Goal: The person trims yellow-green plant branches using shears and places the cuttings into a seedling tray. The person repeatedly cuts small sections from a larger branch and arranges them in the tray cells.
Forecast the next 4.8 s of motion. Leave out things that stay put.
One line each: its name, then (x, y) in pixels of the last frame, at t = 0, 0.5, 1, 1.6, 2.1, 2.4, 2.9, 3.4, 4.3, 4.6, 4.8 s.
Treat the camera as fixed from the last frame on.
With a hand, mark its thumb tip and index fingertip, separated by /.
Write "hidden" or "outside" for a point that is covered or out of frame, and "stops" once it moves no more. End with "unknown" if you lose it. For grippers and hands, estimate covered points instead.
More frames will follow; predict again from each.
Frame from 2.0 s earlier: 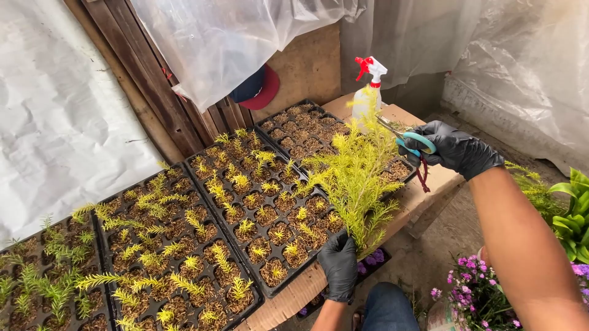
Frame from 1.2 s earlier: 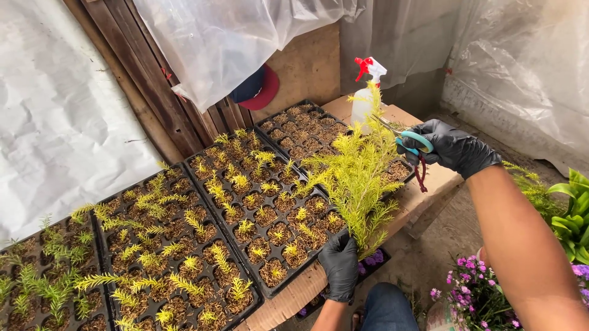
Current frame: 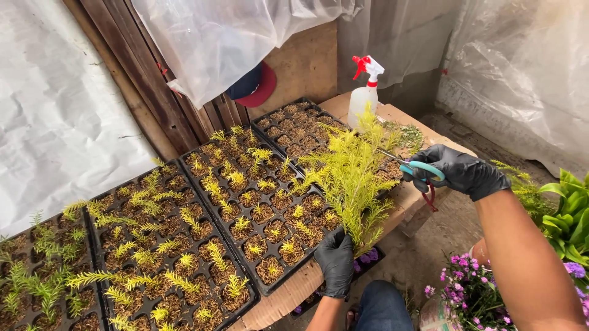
teal-handled shears: (410, 166) (409, 166) (407, 171) (405, 174) (402, 170) (398, 177) (394, 178) (395, 173) (398, 167) (397, 165) (396, 157)
left hand: (348, 234)/(345, 226) (347, 233)/(344, 225) (346, 235)/(343, 227) (346, 235)/(344, 229) (347, 234)/(345, 226) (347, 234)/(344, 227) (347, 235)/(348, 230) (348, 235)/(345, 227) (348, 232)/(355, 236) (351, 233)/(349, 225) (350, 231)/(346, 223)
right hand: (412, 173)/(409, 182) (415, 172)/(405, 178) (410, 176)/(404, 184) (421, 177)/(409, 190) (408, 176)/(398, 182) (407, 182)/(402, 192) (398, 183)/(393, 190) (399, 180)/(395, 184) (397, 177)/(414, 180) (399, 172)/(399, 179) (406, 163)/(402, 168)

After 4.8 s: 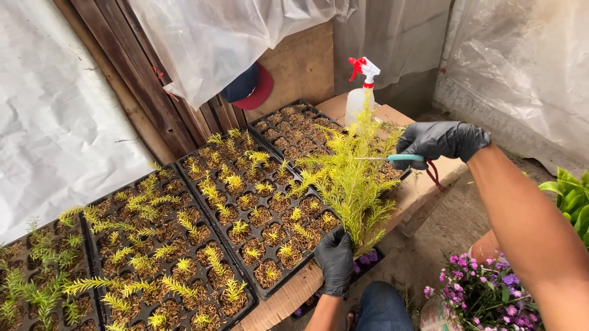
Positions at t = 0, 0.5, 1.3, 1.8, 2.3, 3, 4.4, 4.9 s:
yellow-green leafy branch: (352, 182) (347, 172) (344, 178) (331, 159) (306, 136) (294, 138) (334, 135) (343, 138)
teal-handled shears: (393, 158) (386, 138) (384, 149) (401, 144) (423, 148) (389, 167) (426, 108) (461, 48)
left hand: (349, 232)/(344, 225) (346, 213)/(343, 210) (334, 212)/(332, 209) (330, 197)/(328, 199) (300, 171)/(295, 179) (295, 176)/(295, 179) (316, 178)/(313, 193) (323, 189)/(317, 204)
right hand: (402, 165)/(399, 169) (386, 145)/(390, 151) (382, 153)/(388, 166) (399, 148)/(397, 151) (416, 151)/(418, 159) (384, 170)/(385, 172) (421, 118)/(419, 112) (457, 56)/(455, 54)

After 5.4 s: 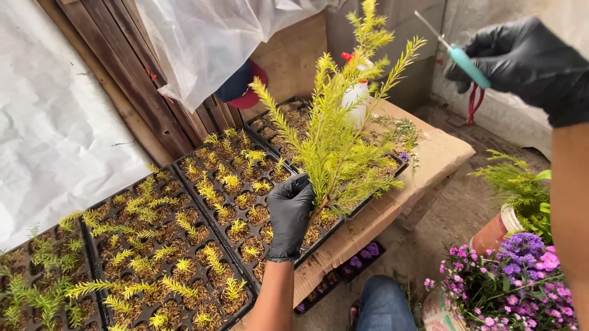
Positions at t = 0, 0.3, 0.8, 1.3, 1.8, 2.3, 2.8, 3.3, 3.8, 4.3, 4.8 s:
yellow-green leafy branch: (333, 136) (329, 136) (329, 143) (342, 157) (355, 174) (351, 173) (351, 172) (348, 172) (340, 167) stops
teal-handled shears: (458, 57) (428, 128) (383, 157) (369, 162) (379, 167) (369, 175) (363, 175) (354, 171) (355, 168) (361, 157) (357, 154)
left hand: (313, 181)/(315, 173) (305, 183)/(305, 173) (307, 184)/(310, 200) (333, 186)/(331, 203) (346, 204)/(348, 214) (345, 209)/(347, 216) (344, 207)/(347, 213) (338, 206)/(342, 207) (333, 198)/(334, 199) stops
right hand: (457, 77)/(453, 68) (428, 145)/(420, 127) (380, 166)/(379, 156) (370, 167)/(365, 172) (378, 166)/(373, 177) (367, 177)/(363, 185) (367, 166)/(361, 185) (352, 170)/(350, 179) (352, 177)/(347, 181) (360, 178)/(363, 175) (359, 169)/(344, 160)

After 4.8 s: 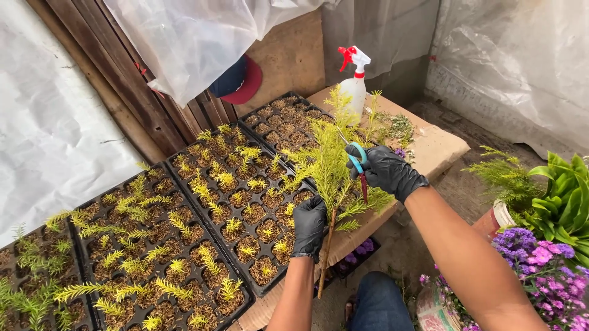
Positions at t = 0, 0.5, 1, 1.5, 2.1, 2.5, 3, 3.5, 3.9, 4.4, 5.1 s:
yellow-green leafy branch: (332, 167) (332, 172) (317, 172) (291, 171) (295, 170) (298, 171) (301, 170) (310, 161) (306, 161) (311, 155) (315, 152)
teal-handled shears: (352, 152) (351, 138) (376, 103) (362, 150) (362, 155) (371, 133) (378, 126) (347, 180) (341, 192) (349, 201) (348, 228)
left hand: (329, 198)/(329, 198) (324, 204)/(326, 205) (303, 205)/(306, 206) (283, 207)/(280, 203) (288, 208)/(284, 205) (292, 205)/(289, 201) (293, 206)/(290, 204) (303, 199)/(303, 198) (305, 200)/(302, 198) (310, 195)/(310, 197) (329, 200)/(325, 202)
right hand: (355, 168)/(340, 158) (353, 158)/(337, 143) (378, 128)/(364, 109) (355, 146)/(357, 163) (358, 157)/(366, 172) (371, 150)/(380, 126) (372, 137)/(392, 122) (345, 190)/(352, 178) (340, 204)/(342, 189) (345, 213)/(342, 213) (337, 239)/(344, 220)

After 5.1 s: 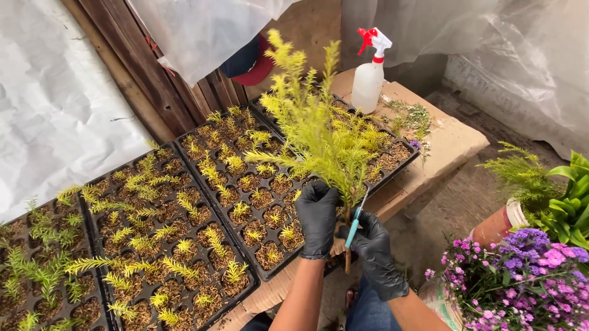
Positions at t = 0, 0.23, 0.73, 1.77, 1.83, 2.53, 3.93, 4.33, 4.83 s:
yellow-green leafy branch: (327, 140) (333, 136) (359, 133) (356, 137) (356, 136) (361, 136) (369, 147) (370, 149) (365, 151)
teal-handled shears: (356, 219) (365, 217) (376, 227) (374, 232) (374, 230) hidden (394, 219) (392, 215) (383, 213)
left hand: (338, 190)/(334, 192) (353, 190)/(347, 188) (377, 190)/(369, 187) (375, 189)/(373, 189) (377, 190)/(373, 188) (376, 192)/(371, 186) (373, 195)/(367, 197) (374, 198)/(369, 202) (369, 200)/(367, 201)
right hand: (344, 229)/(352, 211) (359, 223)/(359, 207) (373, 217)/(359, 209) (378, 226)/(365, 216) (377, 227)/(365, 217) (362, 248)/(355, 238) (393, 231)/(394, 212) (390, 225)/(391, 212) (383, 221)/(383, 218)

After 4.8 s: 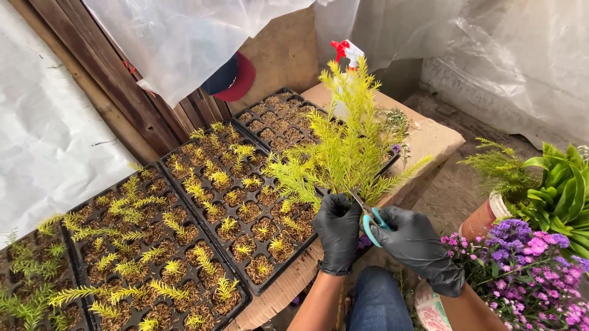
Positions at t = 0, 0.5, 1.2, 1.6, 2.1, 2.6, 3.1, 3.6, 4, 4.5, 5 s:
yellow-green leafy branch: (346, 156) (344, 155) (344, 156) (343, 153) (341, 155) (336, 159) stops
teal-handled shears: (369, 216) (377, 222) (370, 196) (372, 196) (366, 193) (361, 188) (360, 188) (357, 193) (357, 192) (355, 196) (354, 202)
left hand: (354, 204)/(352, 205) (353, 203)/(349, 205) (356, 198)/(345, 209) (356, 198)/(344, 210) (356, 202)/(344, 212) (352, 199)/(343, 208) (350, 199)/(341, 209) (350, 201)/(340, 211) (352, 202)/(341, 213) (348, 202)/(337, 215) (343, 203)/(336, 215)
right hand: (369, 224)/(370, 220) (374, 230)/(388, 243) (367, 202)/(376, 203) (365, 197)/(368, 204) (361, 194)/(366, 207) (356, 187)/(357, 203) (353, 187)/(351, 198) (345, 194)/(343, 203) (344, 197)/(343, 203) (345, 201)/(344, 205) (350, 207)/(347, 208)

